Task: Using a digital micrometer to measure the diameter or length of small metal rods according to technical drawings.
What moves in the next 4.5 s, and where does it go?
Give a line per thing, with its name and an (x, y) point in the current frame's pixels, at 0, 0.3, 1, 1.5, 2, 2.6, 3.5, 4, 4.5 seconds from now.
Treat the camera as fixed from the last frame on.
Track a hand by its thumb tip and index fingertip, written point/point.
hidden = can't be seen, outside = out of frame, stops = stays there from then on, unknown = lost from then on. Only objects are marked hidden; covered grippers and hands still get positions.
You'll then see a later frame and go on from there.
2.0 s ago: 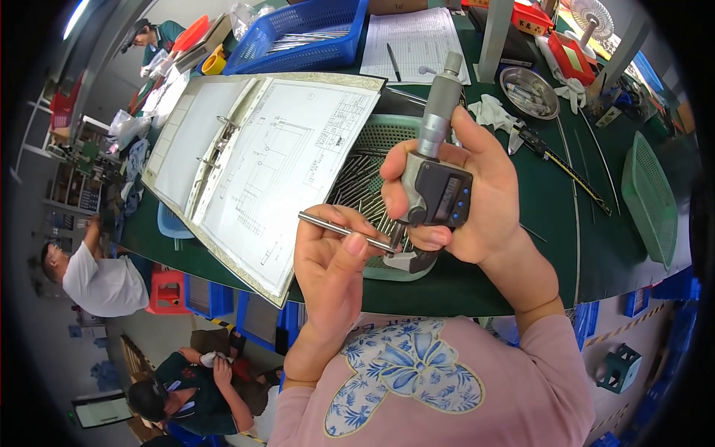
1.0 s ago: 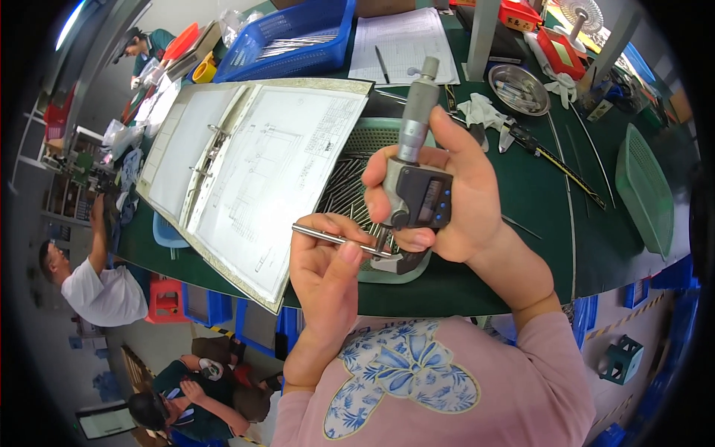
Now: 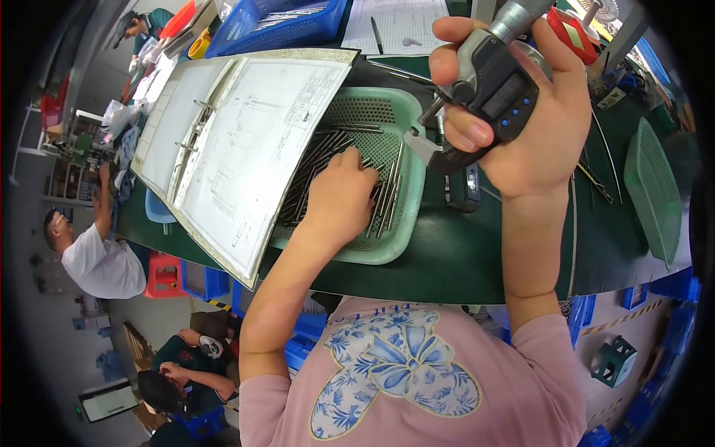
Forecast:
grey digital micrometer: (494, 80) (477, 81) (396, 156) (407, 142) (408, 143) (400, 147) (393, 153) (400, 154) (392, 150)
small steel rod: hidden hidden (294, 184) (309, 189) (316, 198) (314, 202) (312, 210) (317, 213) (321, 210)
left hand: (365, 200)/(371, 182) (359, 206)/(355, 190) (256, 184)/(249, 162) (301, 186)/(309, 171) (314, 196)/(321, 182) (310, 203)/(315, 184) (317, 209)/(316, 192) (319, 215)/(319, 195) (324, 214)/(323, 196)
right hand: (546, 27)/(436, 28) (530, 24)/(422, 34) (352, 200)/(346, 168) (426, 80)/(364, 121) (430, 62)/(359, 120) (434, 55)/(351, 137) (419, 60)/(342, 141) (427, 66)/(349, 139) (415, 69)/(348, 141)

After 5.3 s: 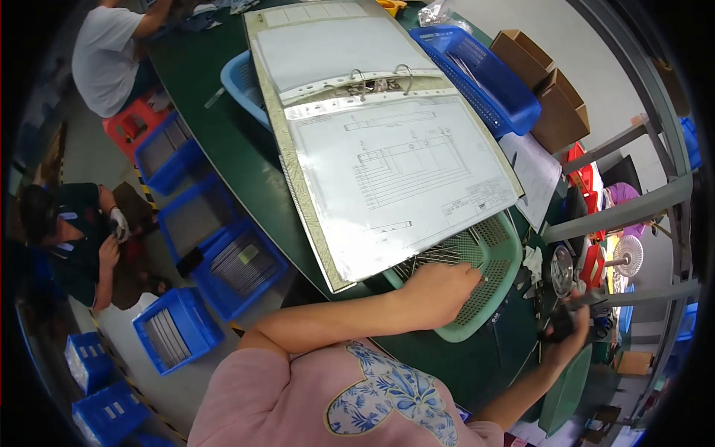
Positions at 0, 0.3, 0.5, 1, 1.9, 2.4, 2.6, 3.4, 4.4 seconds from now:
grey digital micrometer: (562, 320) (536, 326) (525, 316) (529, 324) (522, 319) (521, 310) (527, 319) stops
small steel rod: (474, 284) (475, 287) (469, 286) (468, 291) (463, 293) (445, 290) (443, 287) (420, 284) (418, 282)
left hand: (464, 296)/(466, 284) (465, 301)/(464, 289) (461, 300)/(460, 289) (462, 303)/(461, 294) (455, 305)/(457, 294) (439, 300)/(449, 289) (438, 300)/(446, 292) (419, 294)/(424, 285) (420, 292)/(419, 282)
right hand: (582, 309)/(574, 293) (530, 322)/(533, 321) (524, 321)/(523, 322) (523, 323)/(526, 322) (514, 321)/(529, 310) (510, 314)/(528, 305) (518, 319)/(533, 312) (553, 271)/(557, 269) (549, 273)/(555, 264)

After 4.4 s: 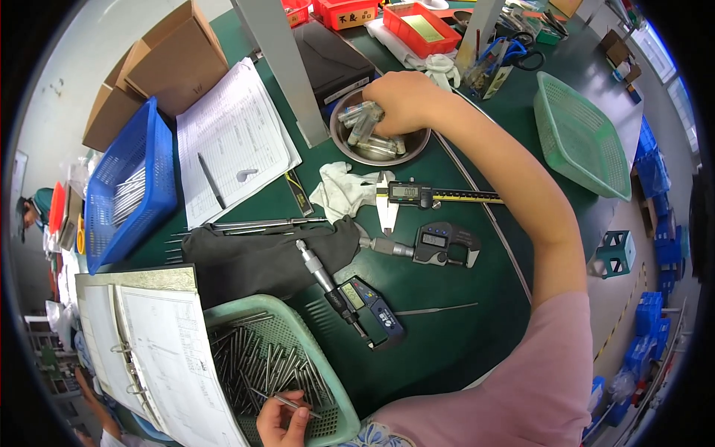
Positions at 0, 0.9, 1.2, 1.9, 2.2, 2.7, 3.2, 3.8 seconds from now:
small steel rod: (295, 406) (300, 406) (297, 390) (273, 391) (281, 418) (288, 425) (288, 407) (286, 400)
black-handled pin gauge: hidden hidden hidden (377, 69) (288, 434) (284, 428) (288, 413) (294, 392)
left hand: (304, 409)/(299, 396) (308, 409)/(302, 394) (309, 398)/(302, 398) (286, 404)/(274, 378) (285, 427)/(258, 392) (293, 434)/(270, 403) (293, 414)/(271, 385) (297, 408)/(275, 386)
right hand: (386, 129)/(378, 107) (371, 139)/(369, 133) (358, 132)/(355, 124) (342, 93)/(344, 89) (299, 429)/(283, 436) (295, 423)/(282, 429) (295, 411)/(292, 412) (297, 394)/(295, 389)

